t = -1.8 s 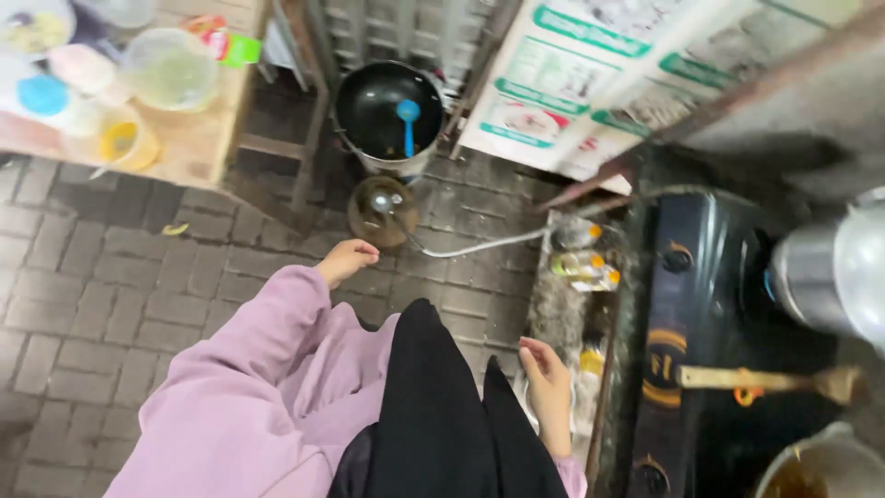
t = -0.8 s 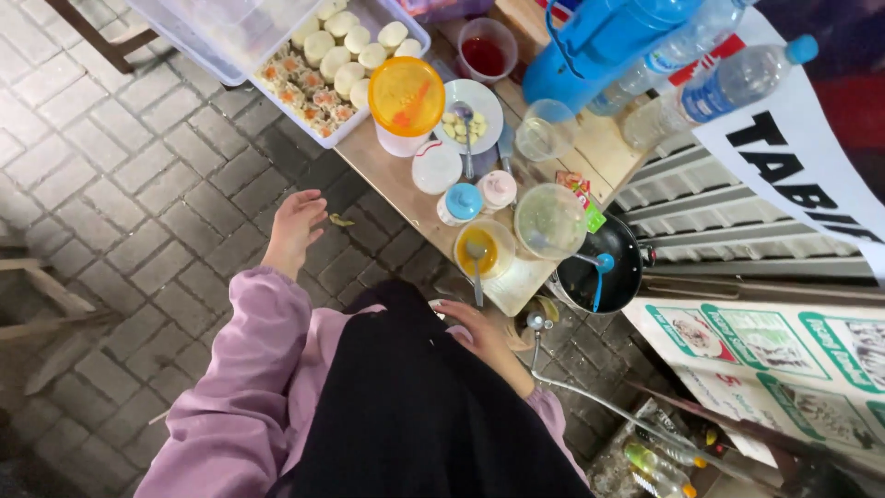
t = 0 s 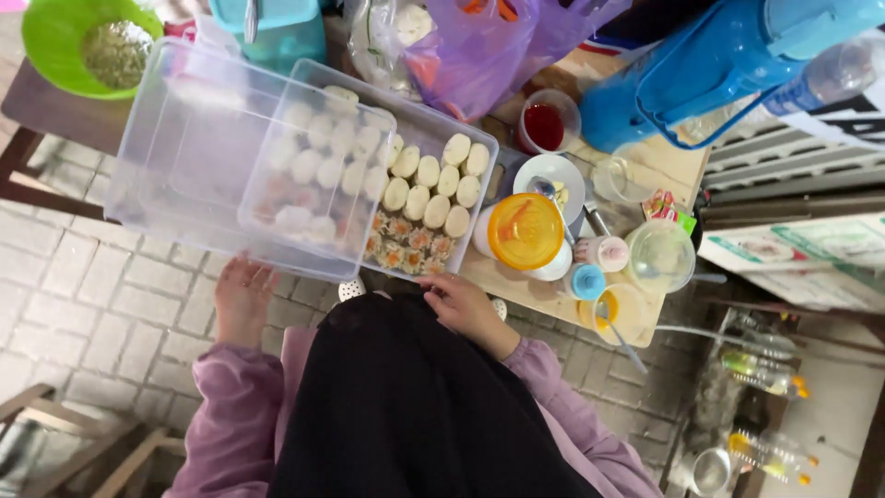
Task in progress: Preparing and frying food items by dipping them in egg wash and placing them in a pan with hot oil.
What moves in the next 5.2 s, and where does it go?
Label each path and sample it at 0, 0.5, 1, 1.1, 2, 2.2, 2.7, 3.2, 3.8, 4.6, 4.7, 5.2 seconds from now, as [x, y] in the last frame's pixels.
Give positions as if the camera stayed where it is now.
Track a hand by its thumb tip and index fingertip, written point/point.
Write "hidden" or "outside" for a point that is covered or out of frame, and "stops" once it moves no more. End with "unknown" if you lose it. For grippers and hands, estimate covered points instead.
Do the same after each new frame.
pale oval dumpling: [456, 149] [457, 148] [460, 149] [460, 149] [465, 151] [453, 147] [431, 232] [493, 325] [633, 353] [599, 308] [593, 307] [587, 313]
pale oval dumpling: hidden hidden hidden hidden hidden [436, 143] [413, 242] [482, 315] [624, 342] [598, 298] stops
pale oval dumpling: hidden hidden hidden hidden hidden [471, 156] [408, 229] [467, 308] [563, 332] [583, 302] [577, 298] [573, 296]
left hand: [240, 259]/[245, 254] [257, 264]/[248, 253] [260, 287]/[258, 277] [263, 285]/[261, 276] [260, 281]/[230, 279] [288, 245]/[262, 222] [398, 225]/[407, 211] [475, 320]/[480, 299] [580, 339]/[576, 319] [611, 317]/[582, 292] [606, 314]/[576, 290] [559, 329]/[543, 311]
right hand: [426, 294]/[418, 280] [475, 169]/[461, 158] [480, 193]/[481, 191] [479, 188]/[480, 186] [477, 174]/[476, 152] [448, 135]/[442, 137] [408, 232]/[420, 216] [455, 324]/[478, 305] [598, 351]/[609, 334] [590, 318]/[596, 302] [590, 317]/[592, 303] [598, 381]/[600, 347]

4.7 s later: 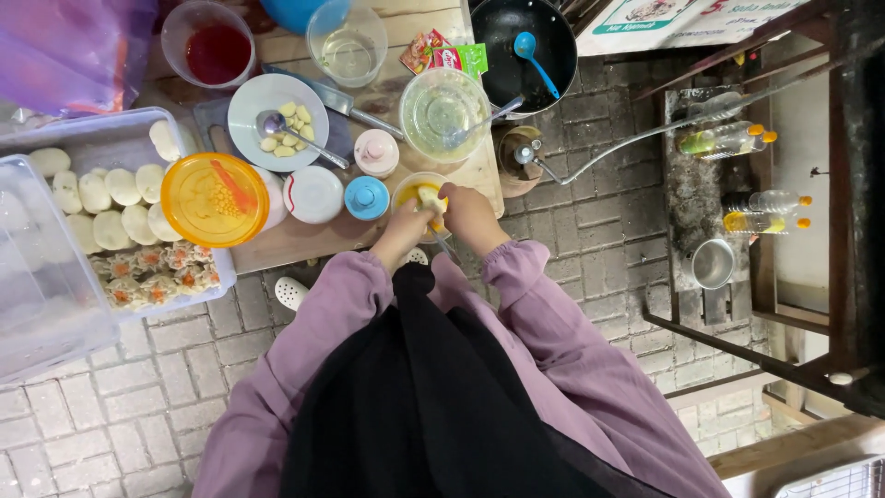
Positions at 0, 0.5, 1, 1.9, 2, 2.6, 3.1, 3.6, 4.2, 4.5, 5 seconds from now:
clear plastic cup of beaten egg: [419, 196] [419, 196] [427, 206] [462, 342] [472, 348] [615, 408] [687, 453] [743, 421] outside outside outside
metal spoon: [442, 241] [442, 241] [442, 224] [496, 348] [506, 371] [637, 423] [730, 481] [729, 432] [881, 346] outside outside
pale oval dumpling: [438, 205] [432, 216] [432, 222] [452, 336] [459, 346] [572, 380] [633, 422] [671, 404] [805, 323] [846, 316] outside
pale oval dumpling: [427, 196] [428, 199] [437, 202] [446, 313] [456, 315] [579, 357] [640, 398] [719, 353] [812, 300] [846, 286] outside
pale oval dumpling: [413, 208] [407, 208] [417, 205] [431, 335] [440, 337] [556, 369] [615, 409] [660, 391] [792, 306] [834, 299] outside
left hand: [442, 208]/[418, 197] [405, 251]/[392, 238] [411, 231]/[396, 197] [425, 315]/[455, 290] [433, 320]/[465, 297] [544, 364]/[571, 334] [605, 394]/[636, 368] [658, 369]/[685, 347] [786, 298]/[812, 288] [828, 279]/[855, 268] outside
right hand: [447, 215]/[443, 199] [454, 284]/[447, 248] [447, 235]/[445, 226] [503, 361]/[501, 357] [507, 391]/[504, 386] [623, 432]/[618, 422] [691, 496]/[677, 468] [725, 465]/[719, 451] [847, 374]/[844, 363] [872, 379]/[877, 368] outside

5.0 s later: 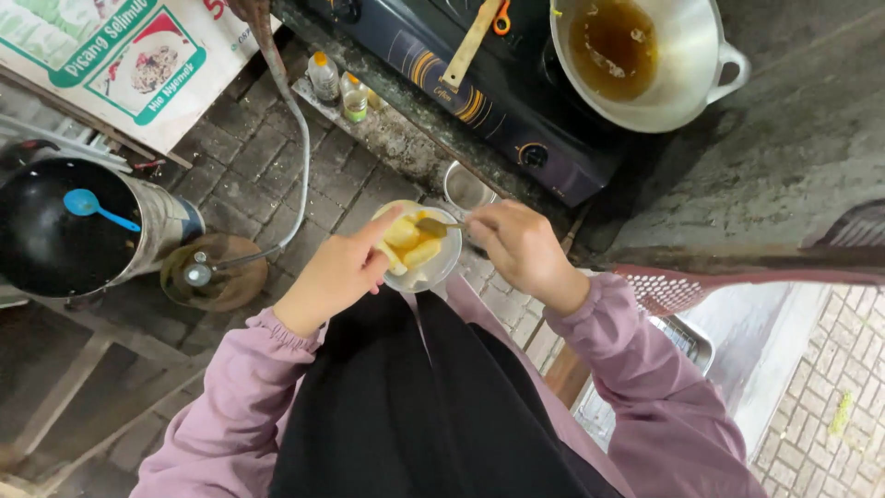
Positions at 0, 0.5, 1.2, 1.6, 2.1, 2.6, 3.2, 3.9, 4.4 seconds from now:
clear plastic cup of beaten egg: [418, 246] [429, 217] [417, 205] [390, 198] [360, 199] [344, 190] [340, 188] [342, 185] [336, 198]
metal spoon: [448, 227] [479, 212] [443, 193] [443, 200] [395, 205] [349, 212] [365, 204] [357, 219] [361, 218]
pale oval dumpling: [422, 253] [431, 229] [420, 193] hidden hidden hidden hidden hidden hidden
pale oval dumpling: [402, 232] [416, 198] [401, 184] [380, 182] [351, 188] [330, 171] [327, 168] [332, 164] [321, 177]
pale oval dumpling: [391, 259] [395, 219] [391, 212] [360, 202] [337, 216] [318, 203] [317, 203] [320, 203] [312, 212]
left hand: [379, 258]/[402, 214] [394, 235]/[395, 192] [380, 215]/[392, 170] [354, 215]/[362, 169] [318, 216]/[329, 169] [304, 215]/[308, 165] [299, 211]/[299, 161] [300, 213]/[299, 160] [305, 224]/[301, 175]
right hand: [470, 223]/[467, 223] [517, 203]/[501, 205] [472, 227]/[453, 217] [482, 202]/[467, 198] [424, 258]/[408, 247] [379, 255]/[367, 245] [419, 247]/[403, 237] [407, 260]/[392, 249] [402, 247]/[391, 238]

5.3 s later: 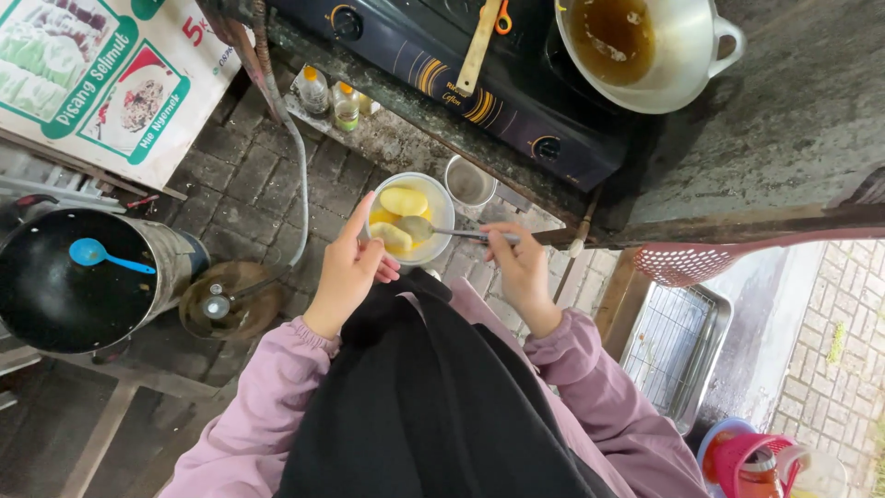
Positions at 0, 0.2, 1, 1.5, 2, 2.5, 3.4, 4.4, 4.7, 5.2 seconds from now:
clear plastic cup of beaten egg: [411, 219] [411, 215] [408, 248] [387, 228] [385, 253] [395, 221] [588, 14] outside [555, 3] [573, 18]
metal spoon: [448, 232] [434, 253] [427, 235] [402, 253] [398, 229] [444, 225] [652, 50] [659, 35] [671, 26] [635, 22]
pale oval dumpling: hidden [422, 222] [415, 249] [404, 238] [389, 251] [399, 244] [623, 24] [612, 29] stops
pale oval dumpling: [402, 201] [407, 199] [399, 231] [378, 216] [378, 223] [384, 204] [584, 16] outside outside [569, 13]
pale oval dumpling: [390, 238] [395, 241] [384, 257] [369, 249] [355, 250] [361, 222] [563, 39] [534, 19] [538, 24] [551, 37]
left hand: [377, 243]/[373, 196] [377, 242]/[370, 196] [370, 260]/[382, 217] [346, 246]/[354, 204] [344, 251]/[371, 216] [361, 229]/[375, 189] [553, 29]/outside [519, 10]/outside [525, 16]/outside [543, 31]/outside
right hand: [496, 234]/[482, 232] [469, 277]/[454, 266] [452, 256]/[436, 258] [432, 301]/[420, 291] [431, 244]/[418, 239] [475, 210]/[462, 211] [711, 67]/[696, 63] [679, 56]/[676, 46] [687, 65]/[688, 51] [656, 66]/[649, 55]

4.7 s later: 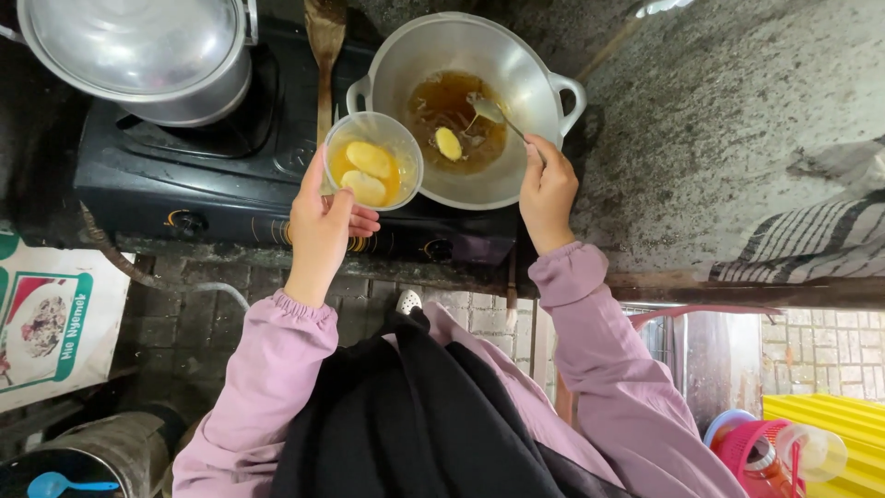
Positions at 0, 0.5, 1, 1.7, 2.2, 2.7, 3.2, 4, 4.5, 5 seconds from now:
clear plastic cup of beaten egg: [372, 162] [396, 168] [410, 168] [417, 152] [418, 159] [420, 194] [414, 198] [382, 127] [366, 115] [393, 96]
metal spoon: [503, 119] [454, 160] [449, 185] [469, 164] [463, 166] [461, 178] [453, 177] [489, 94] [486, 83] [498, 84]
pale oval dumpling: [369, 159] [391, 165] [396, 163] [417, 150] [406, 156] [414, 196] [407, 199] [447, 75] [446, 110] [446, 110]
pale oval dumpling: [364, 187] [382, 192] [383, 183] [403, 181] [392, 181] [386, 191] [382, 199] [378, 155] [362, 143] [386, 123]
left hand: [345, 191]/[325, 143] [369, 196]/[351, 149] [401, 204]/[378, 155] [385, 181]/[371, 138] [389, 187]/[378, 136] [386, 196]/[402, 156] [378, 190]/[399, 155] [357, 145]/[345, 113] [340, 132]/[321, 100] [370, 115]/[350, 82]
right hand: [533, 149]/[529, 137] [490, 194]/[480, 183] [485, 198]/[472, 193] [497, 208]/[487, 194] [494, 176]/[483, 171] [499, 166]/[487, 169] [477, 152]/[469, 157] [537, 90]/[524, 91] [517, 91]/[508, 87] [529, 113]/[520, 103]

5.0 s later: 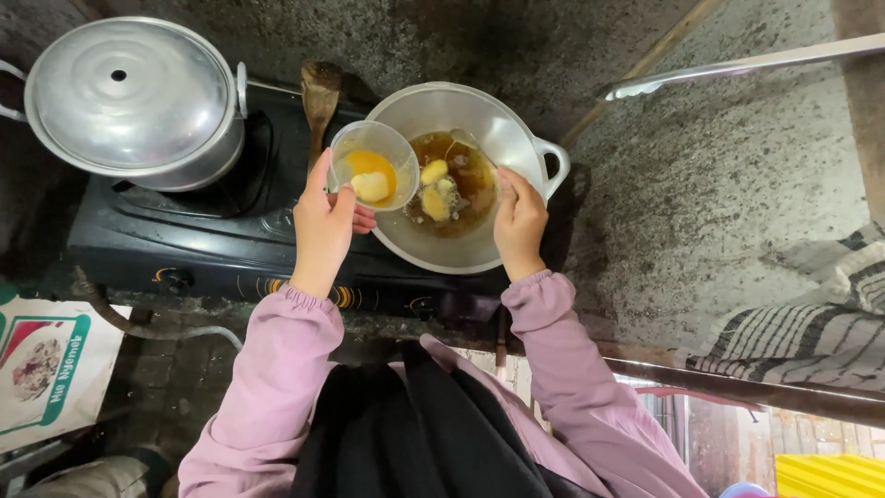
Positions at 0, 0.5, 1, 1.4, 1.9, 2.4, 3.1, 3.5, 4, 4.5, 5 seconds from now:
clear plastic cup of beaten egg: [372, 166] [409, 186] [412, 203] [409, 186] [377, 157] [368, 164] [294, 248] [161, 418] outside outside outside
metal spoon: [478, 151] [433, 170] [436, 233] [471, 210] [518, 189] [519, 175] [332, 260] [203, 416] outside outside outside
pale oval dumpling: [369, 187] [397, 192] [388, 208] [431, 179] [482, 178] [459, 180] [459, 180] [459, 180] [459, 180] hidden hidden
black stove knob: [422, 306] [422, 306] [422, 306] [422, 306] [422, 306] [422, 306] [429, 303] [426, 299] [428, 272] hidden hidden
left hand: [348, 185]/[331, 153] [368, 193]/[384, 153] [377, 216]/[385, 176] [381, 198]/[376, 165] [351, 169]/[338, 139] [344, 179]/[334, 144] [247, 283]/[236, 230] [127, 477]/[81, 441] outside outside outside
right hand: [509, 178]/[501, 169] [459, 190]/[452, 184] [477, 237]/[466, 232] [515, 221]/[506, 216] [544, 192]/[539, 190] [557, 201]/[550, 193] [423, 307]/[424, 323] [418, 309]/[423, 322] [407, 308]/[419, 308] [278, 450]/[283, 444] outside

